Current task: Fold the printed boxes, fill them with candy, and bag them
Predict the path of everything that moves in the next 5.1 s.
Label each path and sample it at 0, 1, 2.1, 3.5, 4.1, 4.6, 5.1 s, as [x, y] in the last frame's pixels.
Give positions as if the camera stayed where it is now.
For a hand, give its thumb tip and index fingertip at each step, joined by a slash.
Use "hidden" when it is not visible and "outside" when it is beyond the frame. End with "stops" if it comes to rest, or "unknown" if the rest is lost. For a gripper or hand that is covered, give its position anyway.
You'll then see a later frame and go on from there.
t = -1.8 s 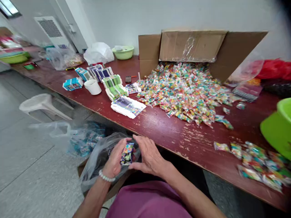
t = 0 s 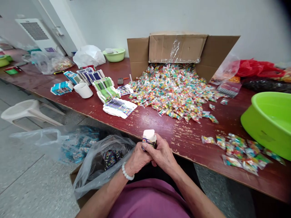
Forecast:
purple printed candy box: [149, 140] [148, 152] [141, 152] [132, 160] [144, 154] [141, 155] [142, 156]
left hand: [160, 154]/[157, 155] [150, 145]/[146, 140] [138, 137]/[149, 150] [137, 162]/[139, 157] [145, 141]/[152, 145] [142, 140]/[148, 142] [142, 139]/[149, 143]
right hand: [144, 144]/[145, 141] [152, 137]/[152, 141] [145, 140]/[146, 142] [165, 119]/[162, 118] [152, 138]/[151, 135] [151, 138]/[148, 135] [146, 143]/[146, 144]

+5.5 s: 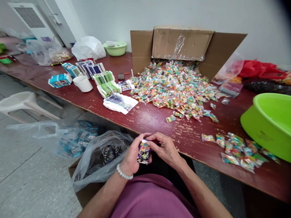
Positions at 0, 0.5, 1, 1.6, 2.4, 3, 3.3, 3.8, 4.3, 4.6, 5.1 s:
purple printed candy box: hidden [128, 104] [128, 104] [135, 111] [150, 136] [151, 139] [150, 142] [147, 149] [147, 147] [147, 146] [146, 149]
left hand: [143, 134]/[152, 136] [144, 136]/[149, 134] [121, 119]/[118, 113] [134, 115]/[129, 114] [159, 154]/[156, 153] [153, 140]/[144, 127] [152, 140]/[147, 132] [148, 138]/[146, 135] [144, 130]/[155, 134] [145, 132]/[154, 136] [144, 134]/[153, 144]
right hand: [148, 143]/[146, 143] [142, 153]/[143, 144] [161, 130]/[162, 127] [161, 129]/[162, 125] [142, 141]/[145, 134] [153, 132]/[157, 122] [153, 133]/[152, 132] [152, 137]/[152, 138] [150, 134]/[151, 137] stops

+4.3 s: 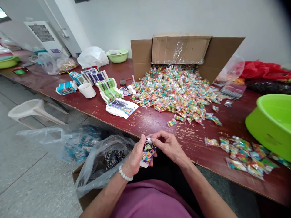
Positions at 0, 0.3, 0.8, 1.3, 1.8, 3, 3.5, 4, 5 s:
purple printed candy box: [148, 152] [147, 152] [147, 154] [149, 154] [148, 156] [149, 163] [133, 170] [147, 159] [142, 160]
small wrapped candy packet: [172, 122] [172, 122] [172, 122] [172, 122] [172, 122] [172, 122] [167, 129] [154, 145] hidden
left hand: [145, 135]/[156, 139] [146, 137]/[155, 141] [145, 139]/[154, 149] [145, 139]/[153, 148] [147, 141]/[153, 150] [152, 158]/[151, 152] [137, 175]/[140, 170] [151, 162]/[154, 153] [142, 141]/[149, 145]
right hand: [151, 139]/[152, 142] [152, 139]/[152, 143] [150, 137]/[151, 143] [151, 141]/[152, 144] [151, 144]/[151, 145] [161, 131]/[160, 126] [169, 124]/[166, 125] [156, 139]/[157, 141] [148, 150]/[147, 152]

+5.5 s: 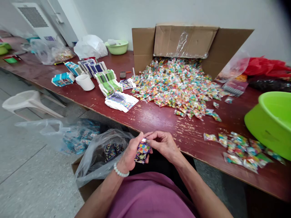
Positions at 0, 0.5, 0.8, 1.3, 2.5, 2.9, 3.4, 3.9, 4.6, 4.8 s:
purple printed candy box: [143, 151] [136, 148] [114, 142] hidden hidden hidden hidden hidden hidden hidden
purple printed candy box: hidden [128, 102] [128, 102] [129, 101] [151, 131] [154, 131] [154, 135] [153, 144] stops
left hand: [142, 133]/[152, 134] [136, 132]/[141, 131] [117, 131]/[117, 128] [128, 106]/[124, 103] [161, 146]/[160, 141] [164, 142]/[161, 139] [157, 138]/[147, 122] [152, 136]/[153, 132] [147, 128]/[157, 138] [148, 129]/[156, 146]
right hand: [146, 141]/[148, 144] [133, 158]/[133, 136] [144, 138]/[147, 123] [155, 131]/[155, 126] [146, 137]/[149, 126] [149, 133]/[149, 130] [159, 129]/[159, 120] [157, 131]/[157, 130] [153, 134]/[152, 136] [154, 133]/[153, 135]

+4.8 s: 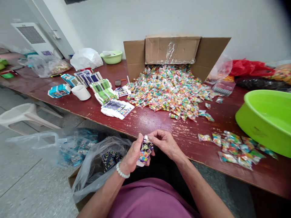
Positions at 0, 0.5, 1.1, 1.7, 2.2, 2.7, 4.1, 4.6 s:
purple printed candy box: [145, 151] [148, 153] [122, 184] [142, 157] [140, 156] [140, 157] hidden hidden
small wrapped candy packet: [174, 116] [174, 116] [172, 115] [145, 142] hidden hidden hidden hidden
left hand: [142, 134]/[152, 151] [148, 140]/[151, 138] [123, 192]/[127, 183] [146, 159]/[149, 149] [142, 142]/[147, 141] [141, 139]/[149, 141] [115, 126]/[113, 122] [126, 112]/[121, 110]
right hand: [148, 138]/[148, 141] [155, 135]/[151, 134] [173, 118]/[169, 115] [148, 143]/[147, 138] [146, 148]/[145, 138] [146, 149]/[143, 150] [154, 133]/[155, 125] [154, 133]/[155, 128]

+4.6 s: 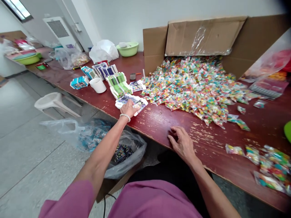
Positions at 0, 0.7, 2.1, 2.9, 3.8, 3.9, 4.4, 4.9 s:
purple printed candy box: [138, 106] [170, 148] [165, 146] [164, 157] [165, 159] [166, 161] [160, 137] [164, 135]
left hand: [140, 108]/[135, 105] [177, 175]/[173, 166] [166, 148]/[157, 130] [164, 146]/[164, 142] [162, 140]/[172, 142] [162, 140]/[171, 141] [162, 127]/[160, 125] [162, 132]/[156, 122]
right hand: [170, 134]/[171, 128] [160, 152]/[168, 134] [171, 142]/[173, 128] [169, 146]/[168, 143] [171, 143]/[170, 147] [171, 146]/[169, 149] [209, 123]/[211, 115] [204, 123]/[198, 122]

